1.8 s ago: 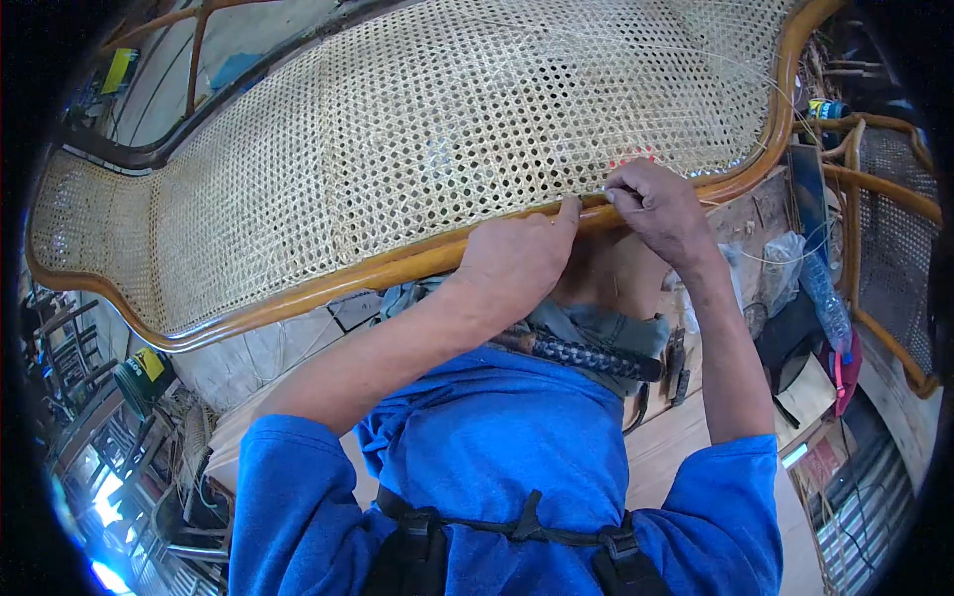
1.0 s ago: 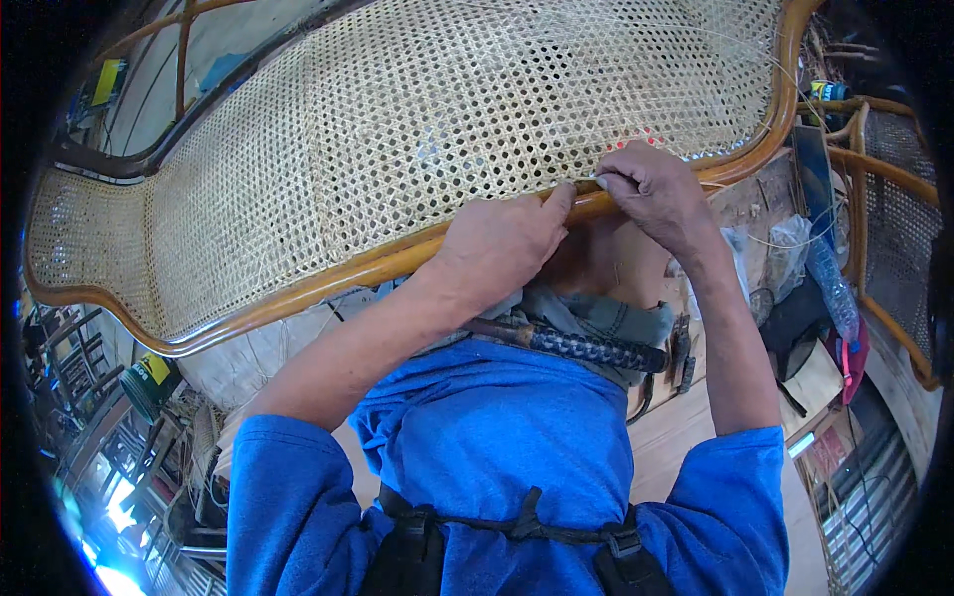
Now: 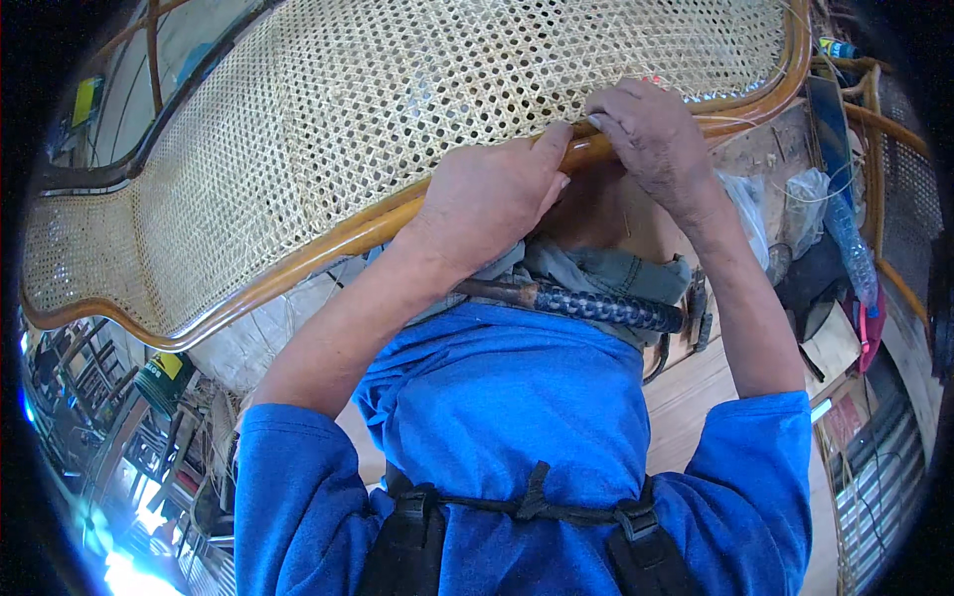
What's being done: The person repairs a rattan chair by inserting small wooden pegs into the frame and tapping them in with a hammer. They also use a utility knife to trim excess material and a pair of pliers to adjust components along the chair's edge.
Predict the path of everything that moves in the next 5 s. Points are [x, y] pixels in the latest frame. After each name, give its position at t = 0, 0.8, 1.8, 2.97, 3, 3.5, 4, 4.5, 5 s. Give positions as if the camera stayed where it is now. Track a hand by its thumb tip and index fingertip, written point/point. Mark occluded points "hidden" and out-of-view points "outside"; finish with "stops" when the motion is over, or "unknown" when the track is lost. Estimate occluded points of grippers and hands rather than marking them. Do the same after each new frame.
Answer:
hammer with black wrapped handle: [534, 297] [534, 297] [534, 297] [534, 297] [534, 297] [534, 297] [534, 297] [534, 297] [623, 328]
left hand: [559, 181]/[555, 138] [552, 183]/[549, 140] [561, 118]/[548, 114] [534, 123]/[514, 124] [535, 123]/[514, 124] [533, 124]/[516, 123] [544, 134]/[527, 114] [545, 134]/[530, 124] [535, 93]/[523, 96]
right hand: [602, 118]/[601, 110] [601, 124]/[604, 122] [602, 133]/[600, 113] [604, 126]/[593, 111] [605, 128]/[594, 113] [600, 126]/[590, 110] [615, 117]/[605, 105] [612, 116]/[604, 94] [626, 358]/[637, 328]

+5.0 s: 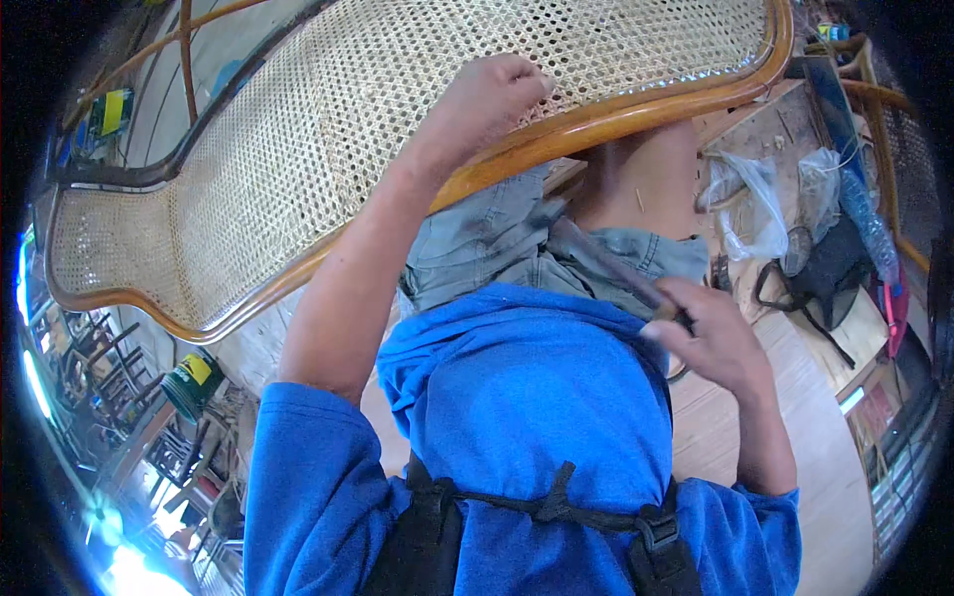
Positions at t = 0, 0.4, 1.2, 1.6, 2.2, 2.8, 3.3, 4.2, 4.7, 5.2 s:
hammer with black wrapped handle: [644, 291] [682, 192] [539, 283] [559, 274] [559, 274] [559, 274] [559, 274] [559, 274] [559, 274] [554, 284]
bunch of small wooden pegs: hidden hidden [410, 224] [543, 200] [611, 187] hidden hidden hidden hidden hidden
left hand: [545, 84]/[536, 90] [411, 47]/[463, 72] [341, 114]/[426, 101] [466, 110]/[610, 119] [565, 138]/[615, 175] [669, 93]/[644, 82] [645, 71]/[644, 67] [671, 84]/[666, 85] [668, 82]/[662, 80] [662, 83]/[662, 76]
right hand: [650, 328]/[660, 299] [672, 226]/[694, 215] [577, 278]/[582, 249] [642, 197]/[641, 177] [633, 169]/[631, 157] [635, 105]/[629, 89] [624, 97]/[613, 82] [626, 116]/[613, 94] [631, 123]/[612, 94] [563, 309]/[570, 276]

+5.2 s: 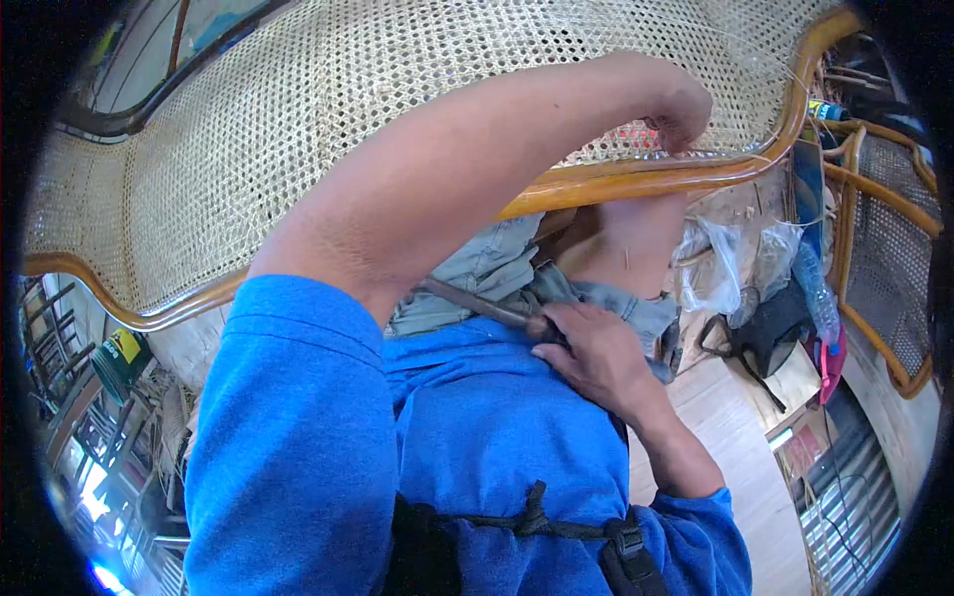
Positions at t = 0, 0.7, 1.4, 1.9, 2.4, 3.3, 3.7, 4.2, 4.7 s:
hammer with black wrapped handle: [534, 325] [662, 268] [679, 255] [666, 266] [669, 268] [490, 291] stops
bunch of small wooden pegs: hidden hidden hidden hidden hidden [603, 295] [625, 297] [636, 294] [634, 265]
left hand: [665, 147]/[665, 139] [673, 159]/[675, 145] [603, 201]/[609, 201] [601, 190]/[592, 194] [601, 190]/[591, 198] [551, 182]/[652, 236] [632, 254]/[642, 265] [632, 278]/[631, 280] [629, 264]/[628, 254]
right hand: [539, 349]/[549, 318] [656, 294]/[662, 283] [669, 290]/[670, 283] [665, 285]/[669, 279] [663, 295]/[664, 299] [599, 333]/[616, 314] [639, 309]/[638, 281] [665, 295]/[656, 284] [665, 336]/[671, 332]

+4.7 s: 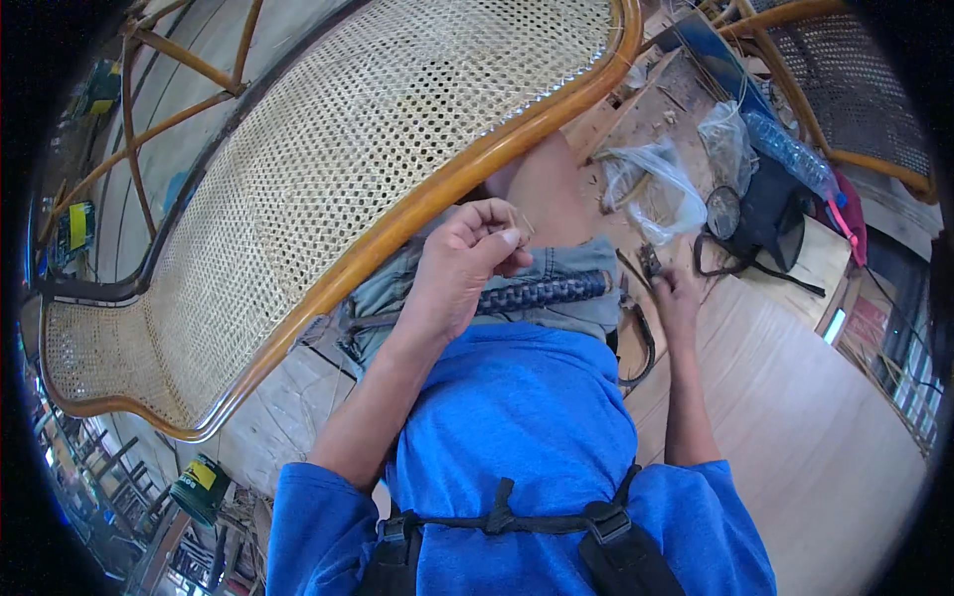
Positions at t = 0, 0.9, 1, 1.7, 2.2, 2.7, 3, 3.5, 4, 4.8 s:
dark pliers with loop handles: [641, 325] [640, 318] [646, 320] [629, 332] [613, 340] [613, 340] hidden hidden hidden hidden
bunch of small wooden pegs: [523, 226] [624, 258] [628, 258] [619, 253] [569, 206] hidden hidden hidden hidden hidden
left hand: [513, 228]/[514, 220] [623, 237]/[615, 239] [628, 244]/[619, 246] [614, 248]/[615, 246] [567, 217]/[562, 198] [540, 235]/[537, 223] [541, 233]/[533, 231] [538, 236]/[532, 228] [540, 232]/[538, 221] [545, 229]/[545, 215]
right hand: [655, 281]/[661, 273] [643, 291]/[632, 301] [648, 278]/[633, 288] [628, 287]/[627, 292] [581, 211]/[578, 202] [502, 126]/[498, 119] [499, 133]/[492, 126] [488, 137]/[487, 131] [488, 134]/[480, 125] [502, 140]/[491, 133]

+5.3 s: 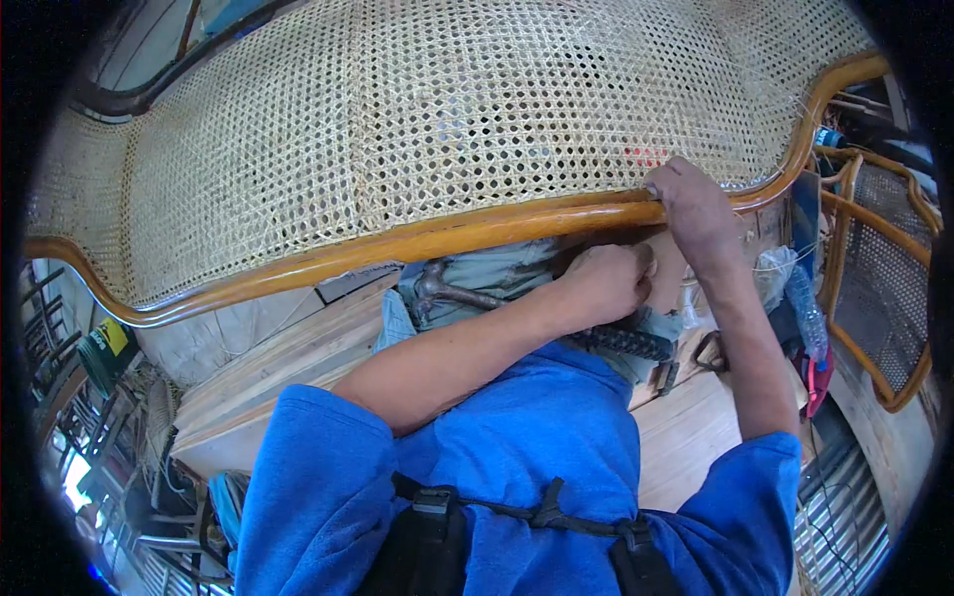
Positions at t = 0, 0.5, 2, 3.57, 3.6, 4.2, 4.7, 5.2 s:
rattan chair with honey-colored frame and woven cane back: [432, 107] [432, 107] [441, 94] outside outside outside outside [408, 8]
hammer with black wrapped handle: [499, 305] [438, 280] [667, 287] [663, 266] [662, 266] [709, 158] [740, 119] [737, 240]
left hand: [645, 283]/[641, 271] [607, 352]/[588, 342] [495, 190]/[498, 184] [582, 11]/outside [573, 6]/outside outside outside [478, 133]/[517, 87]
right hand: [664, 189]/[658, 184] [565, 341]/[568, 305] [664, 305]/[674, 294] [685, 303]/[670, 297] [682, 302]/[671, 293] [735, 192]/[738, 160] [780, 160]/[770, 147] [754, 288]/[759, 263]

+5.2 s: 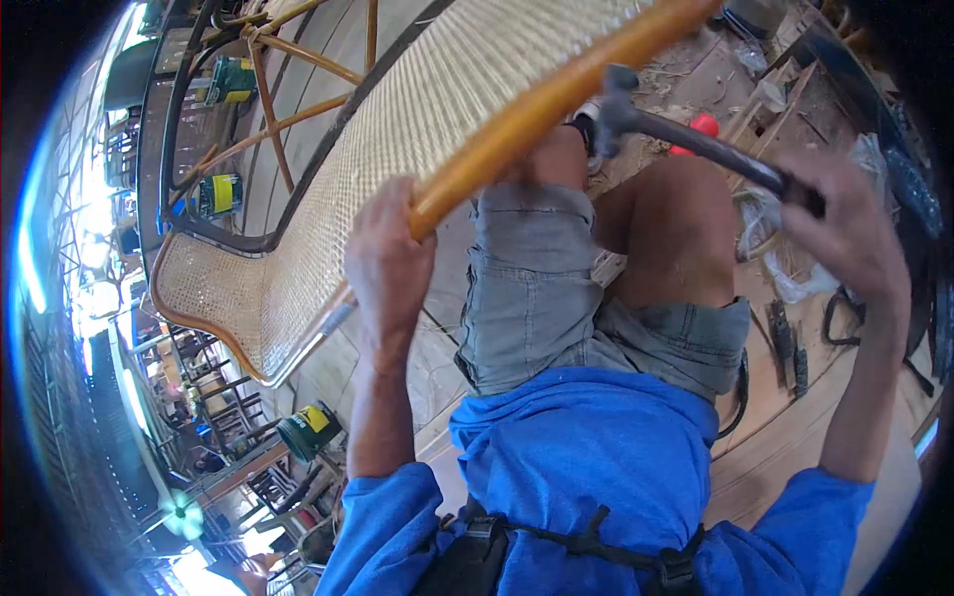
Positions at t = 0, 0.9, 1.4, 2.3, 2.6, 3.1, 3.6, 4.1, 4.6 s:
rattan chair with honey-colored frame and woven cane back: [358, 164] [365, 182] [369, 191] [380, 188] [415, 164] [385, 155] [360, 200] stops
hammer with black wrapped handle: [738, 161] [686, 206] [625, 210] [642, 169] [591, 349] [582, 374] stops
dark utility knife: [781, 340] [781, 340] [781, 340] [781, 340] [781, 340] [784, 333] [827, 325] [556, 186] [570, 140]
left hand: [418, 221]/[410, 183] [459, 254]/[433, 204] [468, 262]/[449, 218] [465, 262]/[445, 216] [411, 253]/[400, 218] [465, 181]/[463, 169] [492, 170]/[488, 163] [499, 147]/[492, 147] [495, 160]/[494, 154]
right hand: [786, 209]/[781, 170] [674, 240]/[688, 243] [617, 225]/[650, 212] [615, 197]/[662, 211] [576, 380]/[596, 353] [778, 346]/[798, 326] [836, 301]/[844, 269] [565, 197]/[556, 140] [593, 166]/[601, 116]

